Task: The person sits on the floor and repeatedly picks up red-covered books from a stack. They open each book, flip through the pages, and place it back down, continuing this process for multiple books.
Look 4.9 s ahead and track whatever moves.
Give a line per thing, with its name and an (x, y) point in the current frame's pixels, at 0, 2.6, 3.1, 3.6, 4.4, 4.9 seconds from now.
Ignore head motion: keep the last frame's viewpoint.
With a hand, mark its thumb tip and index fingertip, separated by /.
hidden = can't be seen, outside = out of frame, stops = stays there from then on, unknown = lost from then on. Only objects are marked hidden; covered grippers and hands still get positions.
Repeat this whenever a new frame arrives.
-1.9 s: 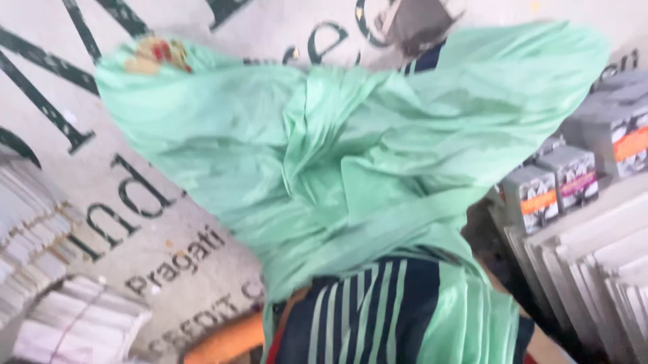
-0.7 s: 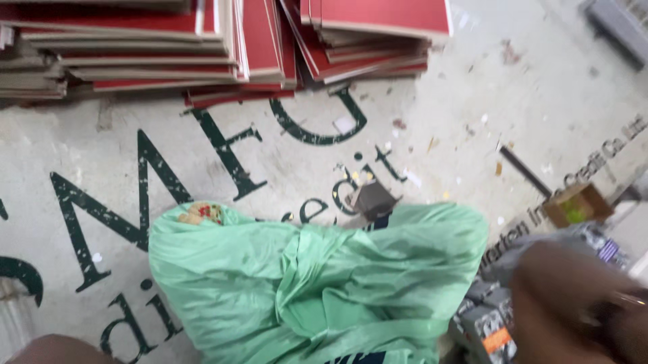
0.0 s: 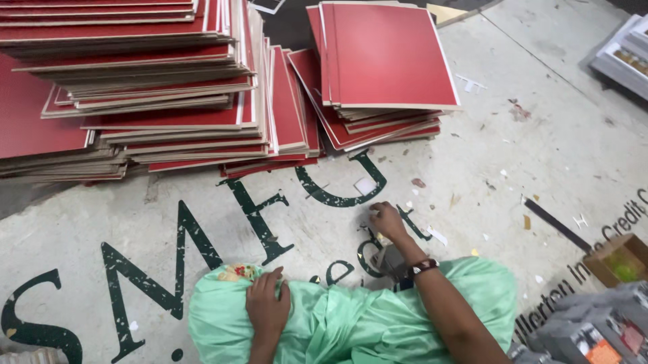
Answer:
red cover boards: (388, 56) (388, 56) (388, 56) (388, 56) (377, 62) (378, 126)
left hand: (286, 286)/(283, 272) (347, 282)/(346, 262) (336, 265)/(331, 244) (336, 116)/(319, 103) (329, 108)/(311, 97) (322, 202)/(315, 179)

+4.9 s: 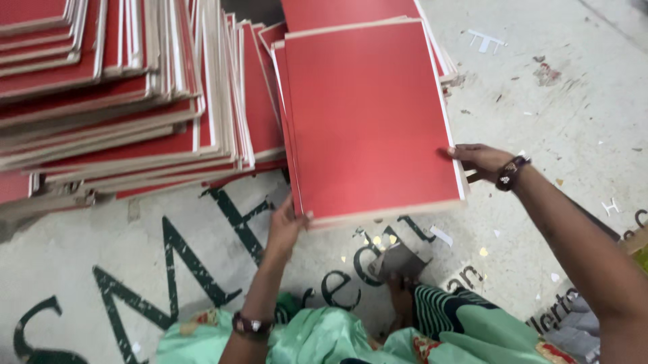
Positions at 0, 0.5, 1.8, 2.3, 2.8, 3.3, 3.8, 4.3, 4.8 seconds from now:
red cover boards: (370, 121) (370, 176) (363, 209) (355, 224) (356, 226) (350, 227) (359, 215) (356, 232) (356, 225)
left hand: (313, 211)/(304, 185) (359, 271)/(352, 247) (317, 224)/(307, 203) (264, 203)/(244, 191) (256, 197)/(242, 192) (255, 194)/(248, 198) (242, 218)/(235, 222) (255, 185)/(249, 191) (250, 188)/(246, 193)
right hand: (444, 151)/(437, 154) (429, 214)/(428, 200) (392, 187)/(414, 201) (397, 210)/(400, 216) (398, 212)/(403, 219) (398, 211)/(401, 220) (397, 187)/(394, 190) (383, 236)/(373, 206) (386, 214)/(376, 207)

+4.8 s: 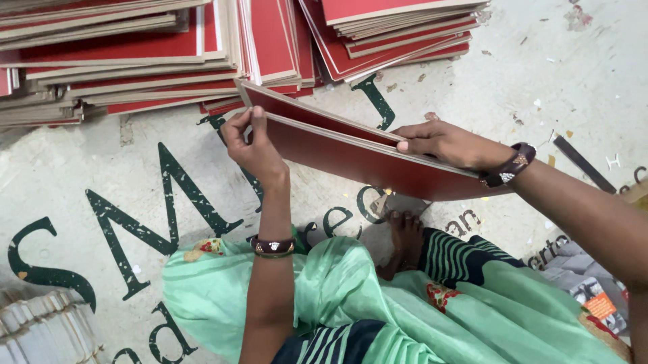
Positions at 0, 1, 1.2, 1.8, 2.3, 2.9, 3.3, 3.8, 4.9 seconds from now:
red cover boards: (370, 154) (389, 168) (388, 168) (388, 188) (381, 201) (366, 211) (363, 218) (373, 210) (415, 194)
red cover boards: hidden hidden hidden (391, 136) (385, 137) (379, 131) (389, 117) (429, 80) (411, 82)
left hand: (257, 110)/(253, 116) (289, 90)/(284, 86) (290, 92)/(281, 81) (275, 111)/(265, 105) (263, 124)/(261, 127) (253, 145)/(255, 149) (239, 166)/(244, 164) (247, 162)/(250, 163) (298, 97)/(288, 85)
right hand: (402, 145)/(389, 141) (412, 145)/(396, 151) (414, 145)/(398, 153) (421, 132)/(406, 144) (432, 127)/(418, 135) (431, 127)/(417, 114) (446, 71)/(443, 70) (549, 60)/(540, 58) (499, 139)/(499, 136)

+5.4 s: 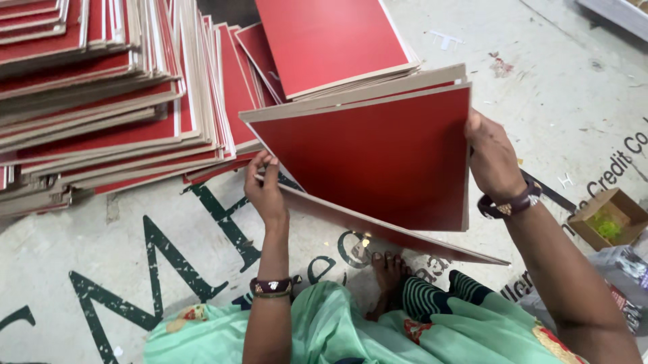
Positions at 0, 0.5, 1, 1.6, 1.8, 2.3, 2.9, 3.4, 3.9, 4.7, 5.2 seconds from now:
red cover boards: (385, 229) (387, 233) (390, 244) (365, 254) (361, 251) (363, 251) (360, 257) (371, 253) (361, 231) (328, 197) (105, 293)
red cover boards: (375, 147) (375, 152) (392, 156) (354, 83) (322, 78) (318, 129) stops
left hand: (274, 159)/(268, 153) (278, 165)/(256, 152) (273, 174)/(263, 163) (266, 198)/(265, 193) (266, 193)/(264, 189) (267, 188)/(266, 187) (238, 222)/(246, 232) (234, 210)/(256, 205) (210, 214)/(235, 211) (221, 227)/(213, 216) outside
right hand: (477, 118)/(443, 107) (461, 107)/(446, 110) (478, 110)/(473, 103) (438, 10)/(427, 32) (402, 18)/(379, 10) (349, 129)/(320, 77) (475, 149)/(472, 139) (479, 265)/(472, 261) (456, 251)/(456, 246) (404, 190)/(408, 181) (214, 196)/(187, 162)

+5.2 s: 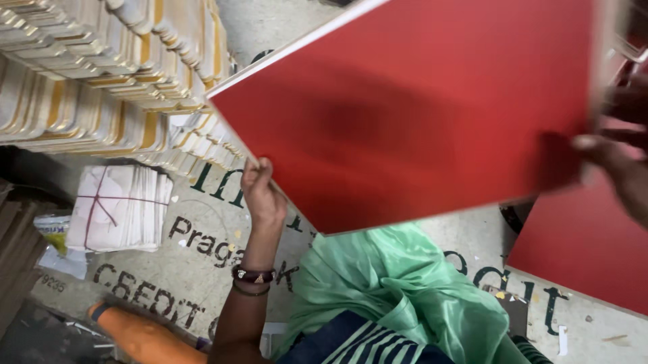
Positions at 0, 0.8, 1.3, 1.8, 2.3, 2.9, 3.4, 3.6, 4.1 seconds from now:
red cover boards: (415, 116) (315, 139) (313, 129) stops
red cover boards: (587, 238) (587, 238) (587, 238) (641, 190) (633, 204) outside outside outside outside
left hand: (269, 159)/(263, 157) (268, 182)/(271, 179) (305, 177)/(290, 174) (348, 163)/(332, 131) (495, 184)/(479, 168) (504, 211)/(486, 191) (600, 208)/(565, 147) (593, 206)/(557, 146) (583, 202)/(539, 138)
right hand: (570, 152)/(599, 111) (493, 287)/(485, 265) (530, 304)/(524, 278) outside outside/(637, 251) outside (597, 255)/(590, 258) (598, 250)/(591, 253) (610, 244)/(590, 241)

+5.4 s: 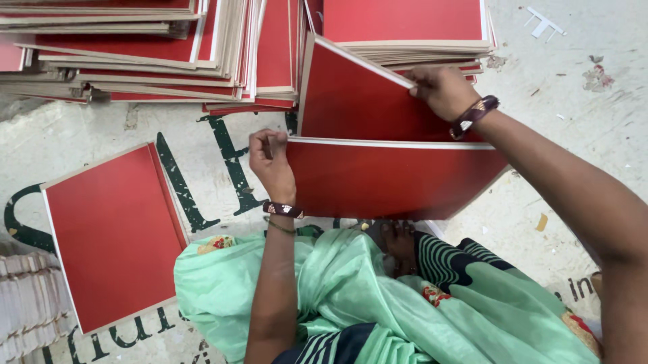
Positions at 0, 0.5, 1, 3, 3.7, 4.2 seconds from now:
red cover boards: (390, 157) (382, 179) (372, 166) (121, 201) stops
red cover boards: (403, 20) (403, 20) (403, 20) (402, 6) outside (359, 122)
left hand: (282, 131)/(275, 135) (275, 124)/(266, 123) (290, 164)/(275, 145) (193, 169)/(194, 149) (329, 66)/(322, 55) (309, 223)/(307, 203)
right hand: (411, 92)/(407, 80) (387, 163)/(386, 152) (398, 174)/(386, 146) (481, 34)/(497, 18) (453, 63)/(469, 68) (431, 131)/(426, 133)

